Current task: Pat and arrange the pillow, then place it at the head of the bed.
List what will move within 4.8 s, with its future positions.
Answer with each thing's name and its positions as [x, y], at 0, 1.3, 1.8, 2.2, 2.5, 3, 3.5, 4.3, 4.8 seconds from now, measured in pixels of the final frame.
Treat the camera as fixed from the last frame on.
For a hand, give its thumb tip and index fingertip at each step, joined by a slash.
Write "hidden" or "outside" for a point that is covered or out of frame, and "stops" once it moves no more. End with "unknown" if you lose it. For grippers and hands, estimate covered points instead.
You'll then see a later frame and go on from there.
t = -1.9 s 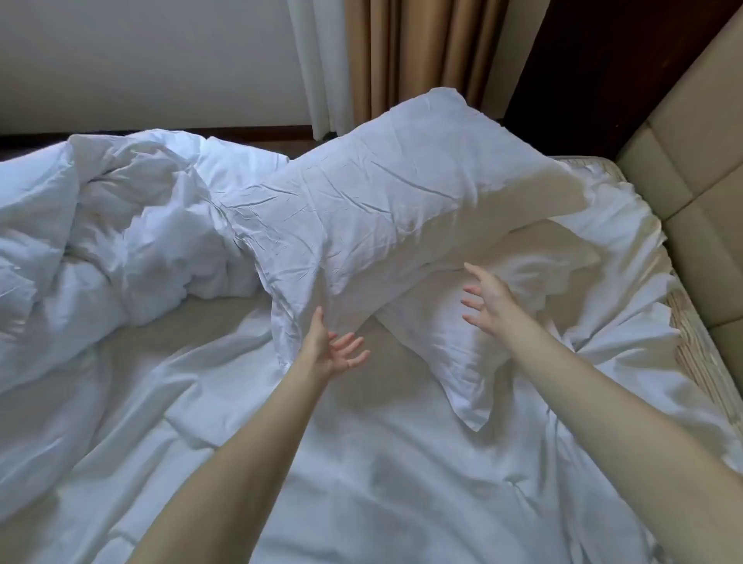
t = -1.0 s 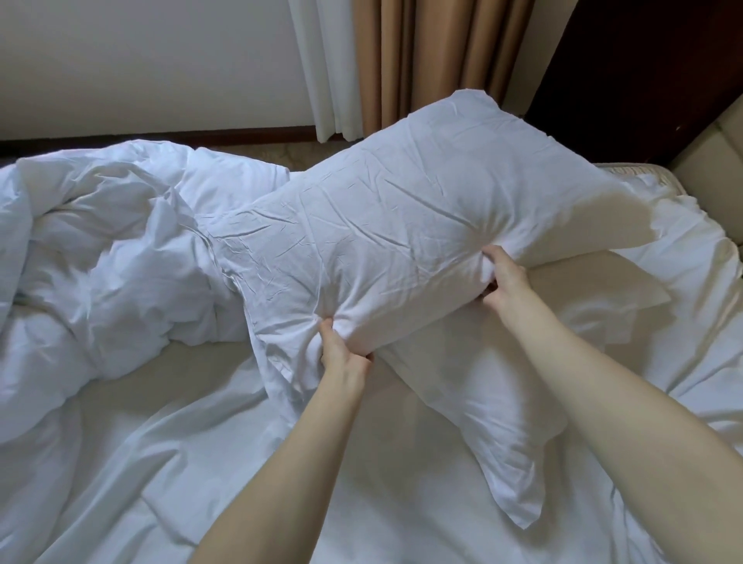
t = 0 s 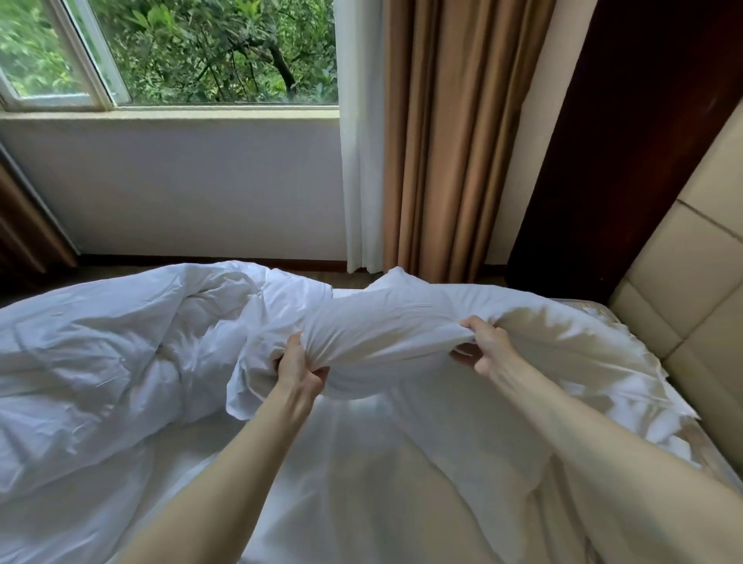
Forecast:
white pillow: [412, 331] [270, 344] [115, 332] outside outside outside outside [118, 301] [122, 319]
left hand: [306, 324]/[303, 334] outside outside outside outside outside outside outside outside
right hand: [458, 326]/[460, 325] [342, 377]/[336, 386] [52, 377]/[21, 390] outside outside outside outside [45, 295]/[49, 293] [56, 328]/[70, 327]

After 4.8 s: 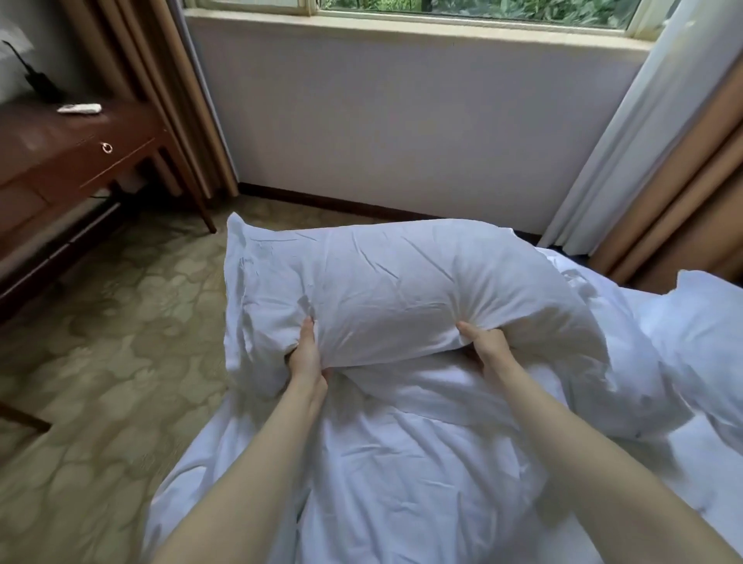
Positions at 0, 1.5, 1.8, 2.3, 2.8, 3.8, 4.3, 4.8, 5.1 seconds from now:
white pillow: [401, 291] [389, 245] stops
white pillow: [711, 337] [711, 337] [711, 337] [711, 337] [711, 337] [711, 337] [711, 337] outside outside
left hand: [314, 317]/[320, 319] [437, 500]/[455, 528] outside outside outside outside outside outside outside
right hand: [455, 327]/[455, 323] [693, 528]/[695, 532] outside outside outside outside outside outside outside

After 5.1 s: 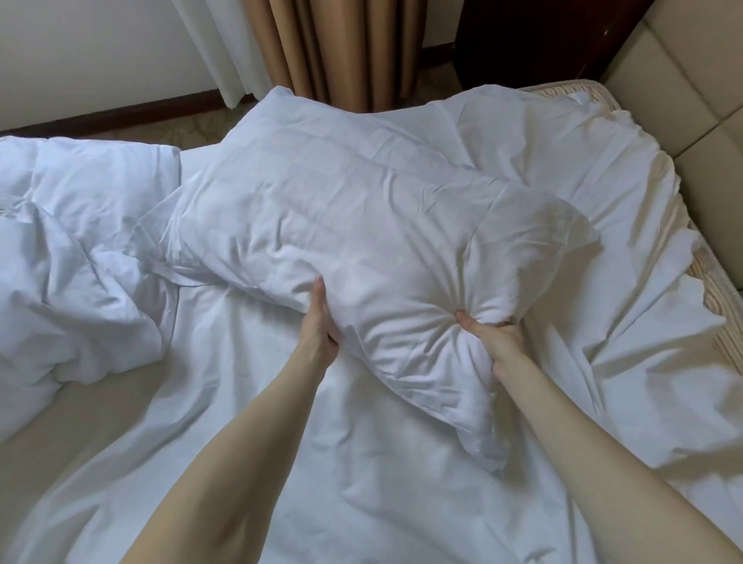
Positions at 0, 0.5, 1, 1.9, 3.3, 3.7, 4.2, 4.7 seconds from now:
white pillow: [371, 244] [364, 237] [355, 227] outside hidden hidden hidden outside
left hand: [326, 273]/[343, 284] [315, 259]/[310, 260] [227, 196]/[225, 197] unknown
right hand: [456, 316]/[476, 320] [445, 308]/[458, 323] [510, 272]/[572, 344] unknown

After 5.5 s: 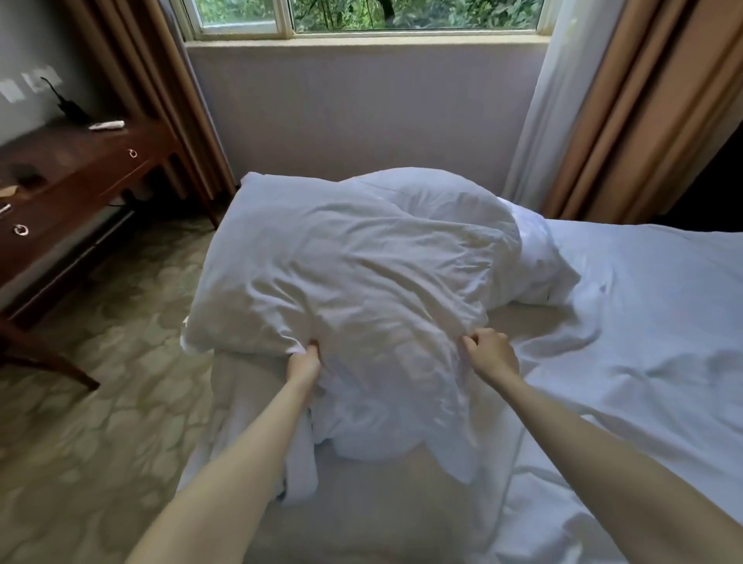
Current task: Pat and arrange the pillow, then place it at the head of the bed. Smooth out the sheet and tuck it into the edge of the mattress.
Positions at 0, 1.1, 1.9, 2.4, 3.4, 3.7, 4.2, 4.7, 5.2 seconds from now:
white bed sheet: [627, 361] [627, 361] [627, 361] [627, 361] [627, 361] [627, 361] [627, 361] [649, 382] [708, 388]
left hand: [312, 344]/[308, 354] [617, 414]/[643, 432] outside outside outside outside outside outside outside
right hand: [466, 337]/[470, 353] outside outside outside outside outside outside outside outside

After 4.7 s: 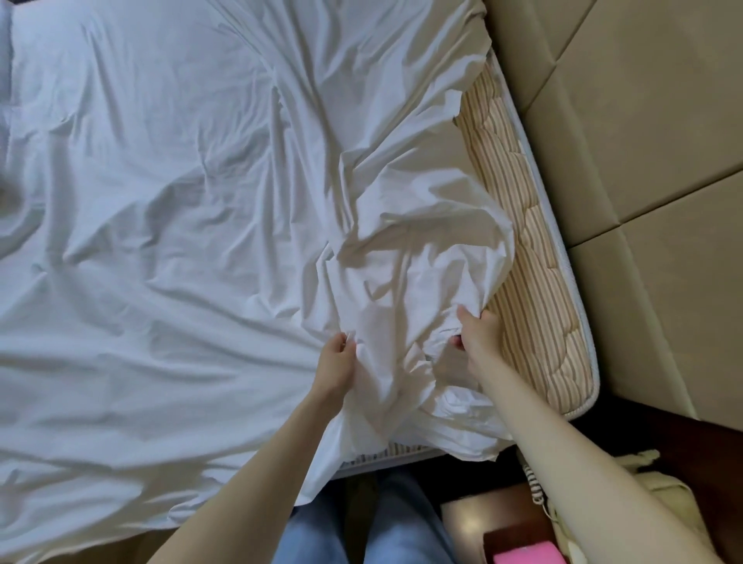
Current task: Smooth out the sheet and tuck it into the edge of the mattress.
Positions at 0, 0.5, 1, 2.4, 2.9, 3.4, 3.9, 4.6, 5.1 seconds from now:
white bed sheet: [186, 233] [201, 229] [251, 217] [255, 244] [255, 244] [156, 347] [112, 366] [47, 410] [92, 424]
left hand: [353, 339]/[363, 351] [364, 337]/[378, 354] [488, 351]/[485, 355] [175, 481]/[194, 468] [141, 543]/[143, 535] [164, 526]/[174, 517] outside/[154, 560] outside outside
right hand: [462, 310]/[457, 313] [600, 350]/[599, 325] [725, 307]/outside [285, 433]/[278, 432] [301, 500]/[294, 496] [289, 472]/[298, 476] [284, 502]/[291, 479] [265, 546]/[264, 532] outside

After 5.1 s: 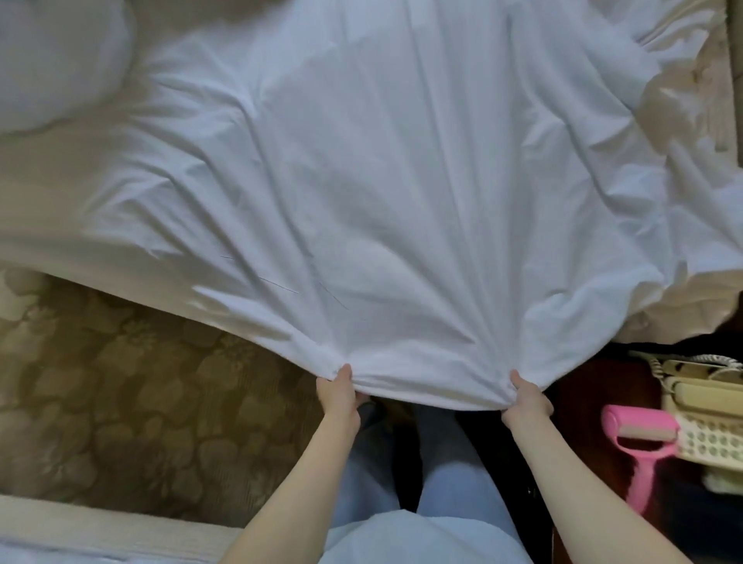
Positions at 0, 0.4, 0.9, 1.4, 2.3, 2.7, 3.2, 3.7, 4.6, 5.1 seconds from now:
white bed sheet: [377, 145] [409, 174] [399, 117] [399, 117] [399, 117] [399, 117] [511, 66] outside outside [499, 7]
left hand: [351, 368]/[342, 364] [362, 365]/[367, 363] [371, 344]/[382, 338] [413, 270]/[426, 267] [576, 142]/[585, 144] [582, 110]/[591, 112] [595, 111]/[606, 114] outside/[735, 55] [655, 28]/[656, 47] [601, 42]/[561, 74]
right hand: [501, 370]/[511, 379] [503, 387]/[505, 390] [518, 356]/[513, 353] [581, 266]/[581, 263] [734, 187]/outside [699, 204]/[738, 186] [714, 198]/[714, 203] outside outside/[685, 8] [689, 136]/[687, 142]

